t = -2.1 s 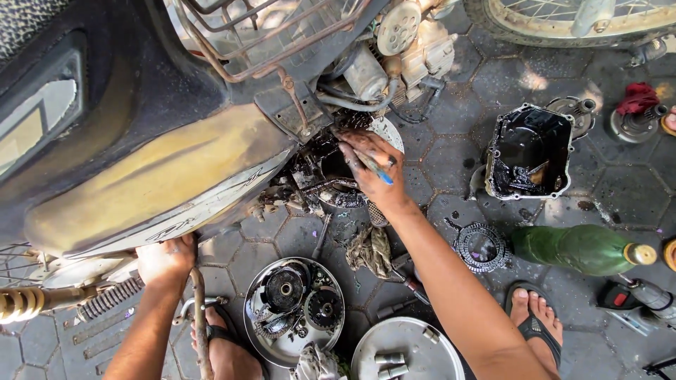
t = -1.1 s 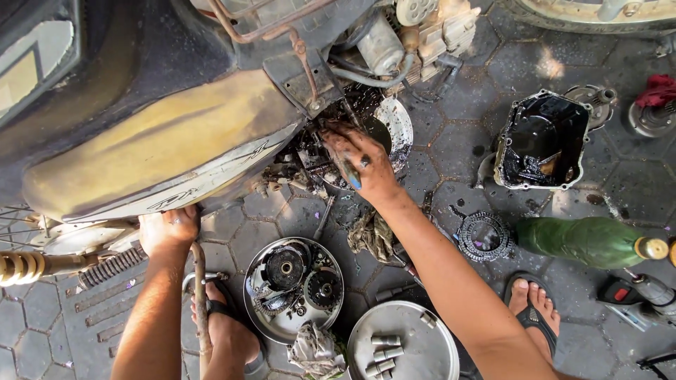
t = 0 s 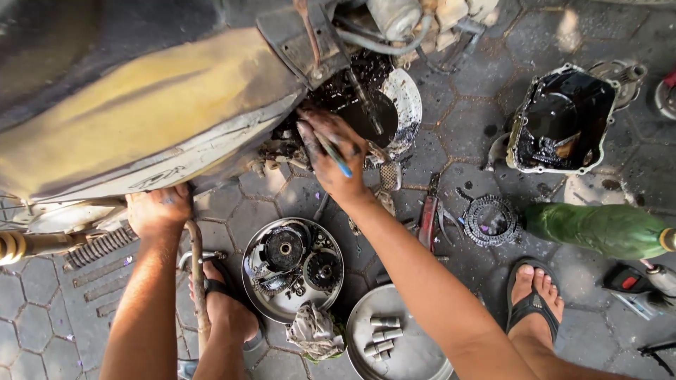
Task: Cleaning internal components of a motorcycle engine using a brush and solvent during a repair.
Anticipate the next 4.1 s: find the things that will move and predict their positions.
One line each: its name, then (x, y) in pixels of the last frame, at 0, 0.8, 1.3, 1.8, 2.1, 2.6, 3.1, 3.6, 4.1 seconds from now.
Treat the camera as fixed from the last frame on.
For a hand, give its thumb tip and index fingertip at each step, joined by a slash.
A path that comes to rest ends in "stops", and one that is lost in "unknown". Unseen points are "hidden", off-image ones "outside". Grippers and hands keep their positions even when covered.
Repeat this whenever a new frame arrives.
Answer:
paintbrush with blue-tipped handle: (326, 145) (322, 160) (319, 162) (335, 156) (335, 162) (306, 204) (301, 171) (288, 167) (298, 171)
left hand: (172, 179)/(169, 175) (172, 181)/(164, 172) (170, 179)/(168, 178) (174, 179)/(169, 178) (176, 179)/(169, 180) (178, 176)/(174, 180) (172, 173)/(160, 174) (169, 167)/(169, 171) (117, 141)/(114, 141)
right hand: (302, 126)/(301, 117) (303, 152)/(307, 135) (305, 154)/(301, 142) (317, 152)/(317, 142) (318, 159)/(321, 145) (296, 197)/(294, 188) (296, 179)/(296, 154) (288, 171)/(290, 151) (294, 165)/(300, 167)

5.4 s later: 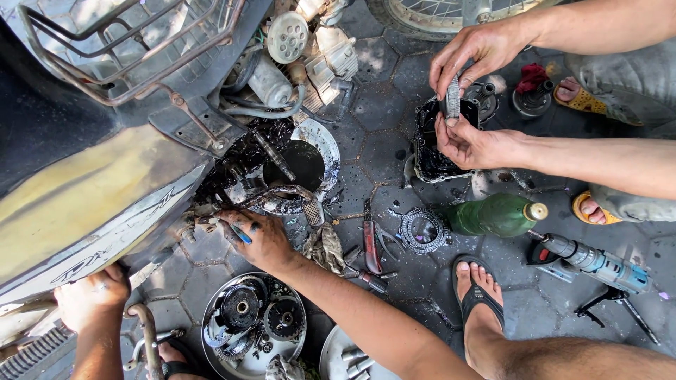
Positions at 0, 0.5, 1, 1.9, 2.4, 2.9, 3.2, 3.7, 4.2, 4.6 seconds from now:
paintbrush with blue-tipped handle: (231, 227) (230, 228) (232, 229) (233, 231) (226, 235) stops
right hand: (234, 236)/(219, 215) (232, 236)/(220, 217) (232, 238)/(220, 217) (234, 241)/(223, 218) (232, 246)/(218, 220) stops

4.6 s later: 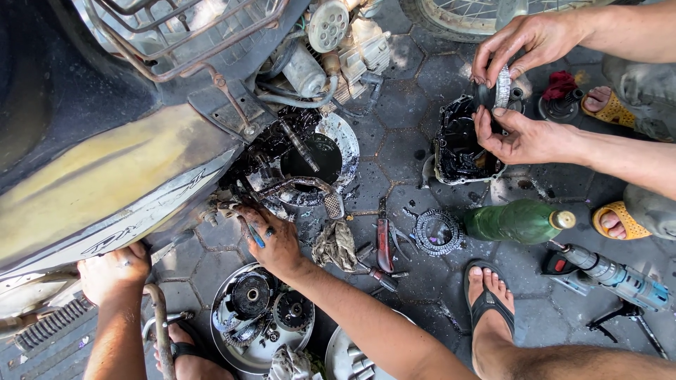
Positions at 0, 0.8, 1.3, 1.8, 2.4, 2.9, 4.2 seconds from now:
paintbrush with blue-tipped handle: (248, 226) (255, 243) (269, 248) (284, 243) (289, 236) (292, 231) (288, 192)
right hand: (251, 237)/(240, 209) (258, 243)/(244, 225) (271, 249)/(258, 233) (280, 242)/(273, 224) (284, 234)/(280, 217) (288, 232)/(283, 213) (285, 210)/(286, 184)

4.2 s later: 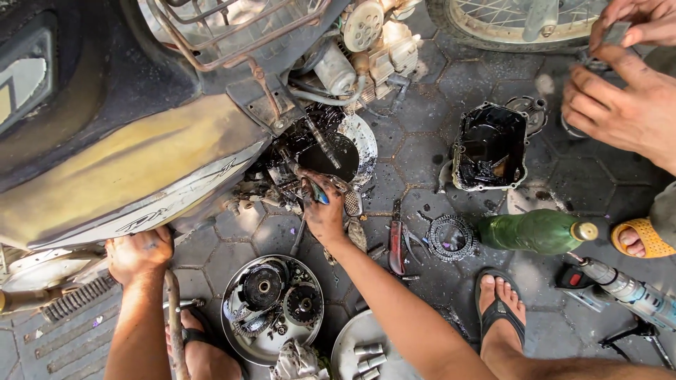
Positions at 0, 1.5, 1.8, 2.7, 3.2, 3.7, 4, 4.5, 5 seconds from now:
paintbrush with blue-tipped handle: (311, 185) (302, 182) (307, 177) (304, 191) (301, 193) (290, 192) (288, 184) (298, 183) (311, 172)
right hand: (306, 202)/(309, 176) (293, 183)/(294, 171) (295, 179)/(298, 168) (296, 198)/(294, 186) (289, 196)/(286, 184) (290, 198)/(283, 186) (280, 188)/(278, 174) (284, 183)/(286, 167) (297, 175)/(298, 160)

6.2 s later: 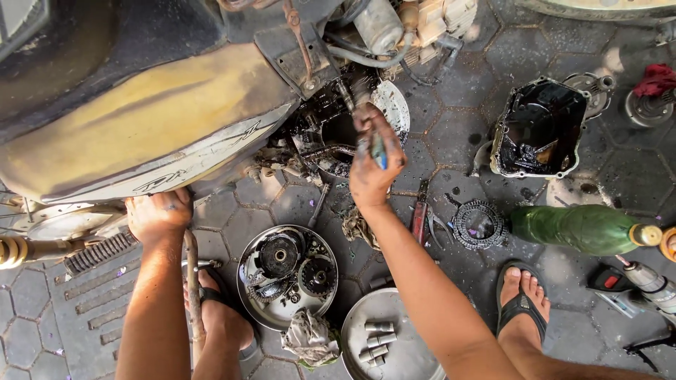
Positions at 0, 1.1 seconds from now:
paintbrush with blue-tipped handle: (372, 135) (398, 118)
right hand: (354, 127)/(355, 118) (391, 129)/(396, 107)

